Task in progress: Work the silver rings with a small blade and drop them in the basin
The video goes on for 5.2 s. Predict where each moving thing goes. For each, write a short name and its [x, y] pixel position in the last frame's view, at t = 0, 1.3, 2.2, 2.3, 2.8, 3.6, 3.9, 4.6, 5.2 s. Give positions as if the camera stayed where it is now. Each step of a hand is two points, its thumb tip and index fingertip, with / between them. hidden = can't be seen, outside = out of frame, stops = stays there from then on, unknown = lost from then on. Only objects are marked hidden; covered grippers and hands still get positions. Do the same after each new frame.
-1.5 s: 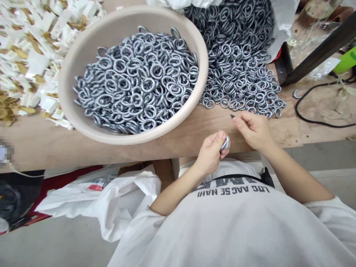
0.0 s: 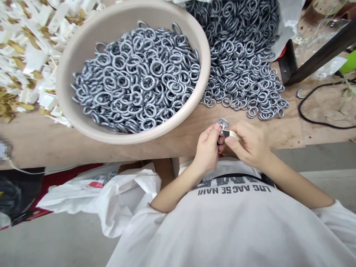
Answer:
small blade with pale handle: [229, 134] [252, 117] [239, 119] [235, 134] [249, 113] [240, 124] [236, 136] [247, 115] [239, 122]
handful of silver rings: [221, 132] [225, 140] [226, 137] [224, 137] [222, 139] [228, 140] [224, 139] [223, 148] [218, 140]
left hand: [222, 121]/[221, 134] [229, 118]/[230, 126] [226, 122]/[226, 137] [224, 120]/[224, 135] [225, 124]/[222, 139] [231, 123]/[230, 137] [225, 121]/[226, 136] [225, 128]/[225, 146] [217, 117]/[221, 129]
right hand: [225, 137]/[228, 136] [241, 118]/[242, 124] [232, 127]/[232, 126] [229, 137]/[233, 137] [241, 116]/[246, 115] [233, 123]/[230, 126] [230, 142]/[240, 145] [244, 119]/[247, 129] [228, 121]/[227, 124]

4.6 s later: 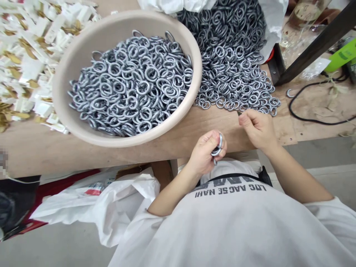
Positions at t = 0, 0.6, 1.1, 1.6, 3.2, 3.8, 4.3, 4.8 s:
small blade with pale handle: [240, 114] [233, 121] [229, 132] [225, 135] [230, 114] [228, 114] stops
handful of silver rings: [217, 146] [213, 139] [214, 137] [218, 138] [220, 134] [233, 157] [132, 203] hidden
left hand: [219, 127]/[220, 144] [211, 117]/[216, 128] [217, 120]/[216, 131] [222, 127]/[221, 136] [223, 122]/[221, 134] [239, 152]/[231, 157] [141, 191]/[140, 193] [120, 100]/[91, 66]
right hand: [237, 118]/[242, 128] [222, 121]/[222, 124] [222, 138]/[224, 135] [224, 133]/[233, 143] [225, 121]/[225, 124] [228, 116]/[237, 128] [226, 118]/[230, 124] [226, 118]/[230, 124]

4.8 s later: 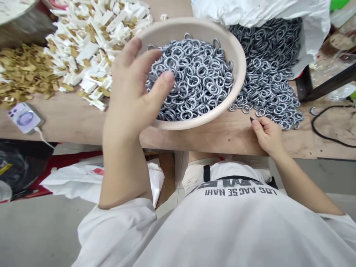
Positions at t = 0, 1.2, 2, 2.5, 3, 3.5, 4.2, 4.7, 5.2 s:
small blade with pale handle: [252, 119] hidden [274, 104] [300, 126] [263, 123] [264, 119] [250, 131] [262, 130] [264, 131]
handful of silver rings: hidden hidden hidden hidden [252, 127] [252, 128] [249, 130] [234, 130] [254, 136]
loose pile of silver rings: [268, 93] [264, 89] [257, 99] [263, 97] stops
left hand: [182, 88]/[162, 57] [259, 80]/[248, 65] [247, 81]/[231, 75] [248, 115]/[242, 109] [254, 124]/[250, 130] [254, 121]/[251, 133] [254, 128]/[247, 141] [236, 121]/[240, 123] [256, 126]/[252, 139]

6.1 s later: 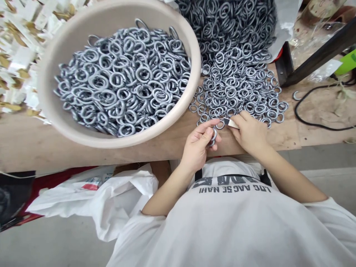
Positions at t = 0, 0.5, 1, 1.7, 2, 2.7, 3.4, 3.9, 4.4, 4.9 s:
small blade with pale handle: [231, 123] [237, 126] [225, 138] [210, 127] [216, 125] [232, 124] [229, 128] [223, 140] [223, 134] [232, 131]
handful of silver rings: [213, 136] [218, 131] [218, 139] [188, 144] [192, 143] [220, 133] [218, 142] [217, 142] [198, 142] [218, 145]
left hand: [212, 128]/[218, 127] [217, 127]/[219, 131] [217, 122]/[219, 140] [188, 129]/[194, 136] [191, 124]/[194, 137] [221, 127]/[223, 126] [219, 128]/[220, 142] [219, 129]/[217, 145] [200, 127]/[205, 129] [217, 132]/[221, 144]
right hand: [228, 126]/[231, 122] [222, 126]/[224, 132] [222, 142]/[232, 146] [211, 129]/[213, 125] [216, 127]/[215, 122] [219, 127]/[225, 123] [220, 130]/[220, 130] [220, 139]/[232, 144] [221, 139]/[224, 134] [220, 129]/[227, 138]

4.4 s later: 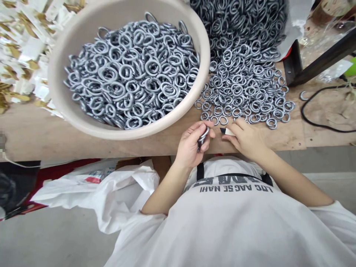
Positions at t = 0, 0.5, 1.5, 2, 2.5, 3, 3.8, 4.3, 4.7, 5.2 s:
small blade with pale handle: [227, 131] [238, 128] [222, 121] [236, 122] [233, 126] [225, 135] [229, 119] [237, 122] [228, 138] [210, 120]
handful of silver rings: [203, 137] [223, 142] [206, 145] [222, 141] [221, 145] [219, 142] [196, 138] [223, 141] [219, 143] [193, 145]
left hand: [205, 123]/[210, 125] [222, 128]/[226, 140] [209, 134]/[215, 137] [223, 127]/[224, 140] [226, 124]/[225, 142] [223, 123]/[222, 140] [194, 122]/[203, 131] [223, 129]/[224, 143] [221, 128]/[221, 142] [196, 134]/[203, 140]
right hand: [224, 137]/[227, 131] [226, 125]/[232, 135] [220, 124]/[223, 120] [221, 128]/[223, 126] [220, 133]/[222, 128] [222, 140]/[233, 145] [219, 122]/[221, 125] [227, 128]/[229, 131] [224, 144]/[227, 151] [207, 124]/[209, 118]

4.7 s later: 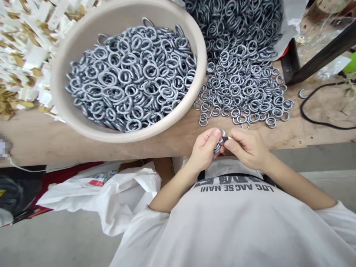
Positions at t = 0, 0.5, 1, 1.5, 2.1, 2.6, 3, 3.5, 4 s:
small blade with pale handle: [227, 139] [209, 120] [229, 126] [228, 136] [220, 122] [222, 120] [233, 132] [228, 139] [226, 118]
handful of silver rings: [219, 143] [192, 146] [212, 140] [218, 144] [217, 159] [194, 142] [218, 139] [220, 144] [210, 148]
left hand: [219, 128]/[220, 142] [195, 135]/[202, 141] [212, 128]/[217, 134] [220, 129]/[222, 142] [216, 143]/[217, 158] [194, 129]/[200, 134] [222, 129]/[223, 138] [224, 128]/[223, 138] [215, 139]/[217, 148]
right hand: [224, 144]/[227, 151] [206, 125]/[209, 119] [214, 127]/[225, 133] [224, 141]/[235, 145] [217, 127]/[225, 134] [208, 124]/[213, 127] [221, 131]/[223, 128] [225, 145]/[235, 148] [219, 122]/[225, 122]

